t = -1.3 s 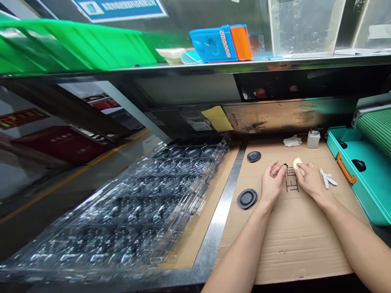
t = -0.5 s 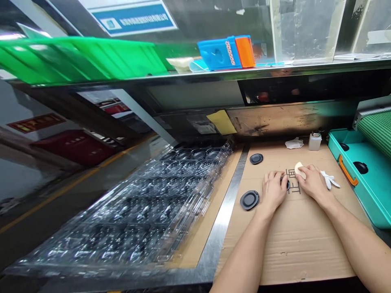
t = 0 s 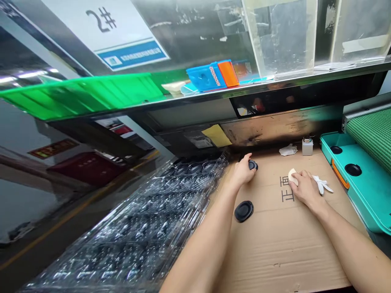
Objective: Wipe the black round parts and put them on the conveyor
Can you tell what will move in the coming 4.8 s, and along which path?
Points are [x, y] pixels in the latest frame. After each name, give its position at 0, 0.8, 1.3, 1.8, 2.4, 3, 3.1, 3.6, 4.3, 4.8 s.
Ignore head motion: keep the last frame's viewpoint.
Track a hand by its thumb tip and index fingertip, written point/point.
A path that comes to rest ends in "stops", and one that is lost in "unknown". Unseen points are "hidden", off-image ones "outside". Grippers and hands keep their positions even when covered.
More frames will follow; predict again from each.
black round cap: hidden outside outside outside [279, 181] [279, 177] [283, 178] [280, 181] [279, 180] [278, 177]
cream half-round sponge: [293, 176] hidden hidden hidden [289, 172] [284, 173] [278, 181] [288, 177] [283, 179] [296, 176]
left hand: [255, 171]/[252, 155] [316, 165]/[316, 158] outside outside [280, 173]/[282, 177] [272, 172]/[281, 169] [274, 172]/[282, 169] [276, 173]/[284, 171] [276, 173]/[285, 169] [270, 173]/[277, 169]
right hand: [292, 181]/[293, 179] [293, 181]/[293, 176] [294, 180]/[291, 174] [295, 183]/[293, 178] [289, 181]/[287, 170] [279, 185]/[279, 175] [279, 185]/[278, 174] [287, 183]/[287, 171] [283, 178]/[284, 171] [296, 175]/[296, 172]

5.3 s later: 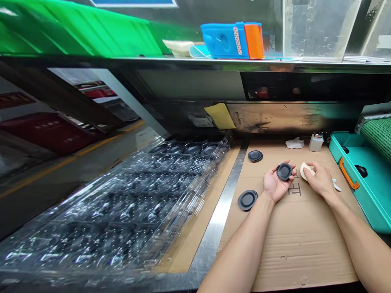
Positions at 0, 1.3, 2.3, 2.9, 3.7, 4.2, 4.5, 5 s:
black round cap: [284, 172] [286, 173] [289, 172] [290, 175] [293, 177] [297, 181] [293, 177] [290, 176]
cream half-round sponge: [305, 171] [290, 176] [293, 175] [302, 169] [313, 186] stops
small twisted white cloth: [336, 186] [336, 186] [336, 186] [336, 186] [320, 169] [321, 132] [321, 131] [301, 164]
left hand: [280, 165]/[289, 159] [282, 166]/[290, 164] [287, 166]/[295, 167] [284, 168]/[292, 167] [291, 166]/[297, 171] [295, 168]/[302, 173] [288, 164]/[299, 169] [284, 163]/[297, 170]
right hand: [306, 169]/[306, 165] [294, 172]/[296, 163] [292, 175]/[292, 168] [295, 173]/[295, 169] [320, 169]/[320, 171] [324, 132]/[320, 132] [323, 132]/[319, 133] [298, 162]/[297, 165]

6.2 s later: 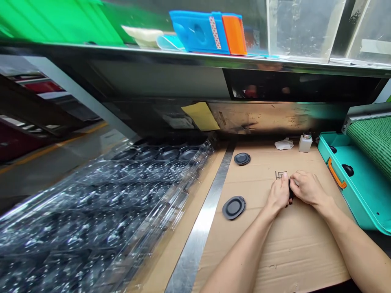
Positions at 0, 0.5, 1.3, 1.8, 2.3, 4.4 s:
black round cap: [290, 190] [292, 189] [275, 176] [279, 178] [286, 181] hidden
small twisted white cloth: hidden hidden [305, 173] [302, 172] [294, 181] [294, 180]
left hand: [289, 172]/[295, 192] [287, 172]/[295, 193] [271, 171]/[283, 170] [274, 170]/[285, 170] [283, 172]/[294, 170] unknown
right hand: [294, 180]/[294, 184] [294, 181]/[293, 185] [303, 171]/[300, 171] [299, 169]/[297, 168] [290, 178]/[285, 176] [291, 177]/[285, 175]

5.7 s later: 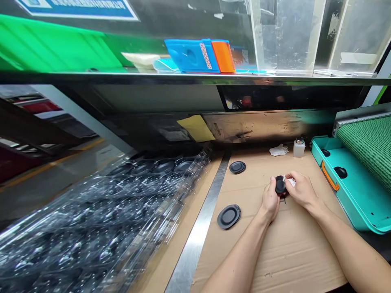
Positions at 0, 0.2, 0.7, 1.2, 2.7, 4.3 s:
black round cap: [280, 186] [275, 183] [272, 181] [277, 179] [276, 193] hidden
cream half-round sponge: [307, 197] [307, 197] [307, 197] [272, 186] [289, 179] [301, 189]
small twisted white cloth: [290, 181] [282, 191] [306, 172] [314, 182] stops
left hand: [274, 175]/[285, 179] [268, 174]/[279, 175] [266, 175]/[276, 172] [272, 176]/[282, 174] [284, 198]/[279, 179] [319, 267]/[318, 227]
right hand: [287, 181]/[285, 180] [280, 192]/[276, 192] [301, 174]/[303, 175] [277, 190]/[275, 182] [287, 182]/[289, 177] outside

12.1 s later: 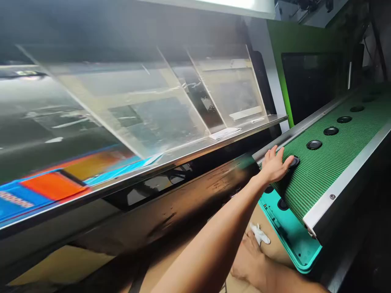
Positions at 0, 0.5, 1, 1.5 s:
black round cap: [293, 162] [219, 241] [196, 280] [199, 278]
cream half-round sponge: [222, 254] [203, 276] outside outside
left hand: [292, 158]/[286, 152] [215, 222]/[221, 219] [195, 270]/[206, 261] [193, 269]/[206, 257]

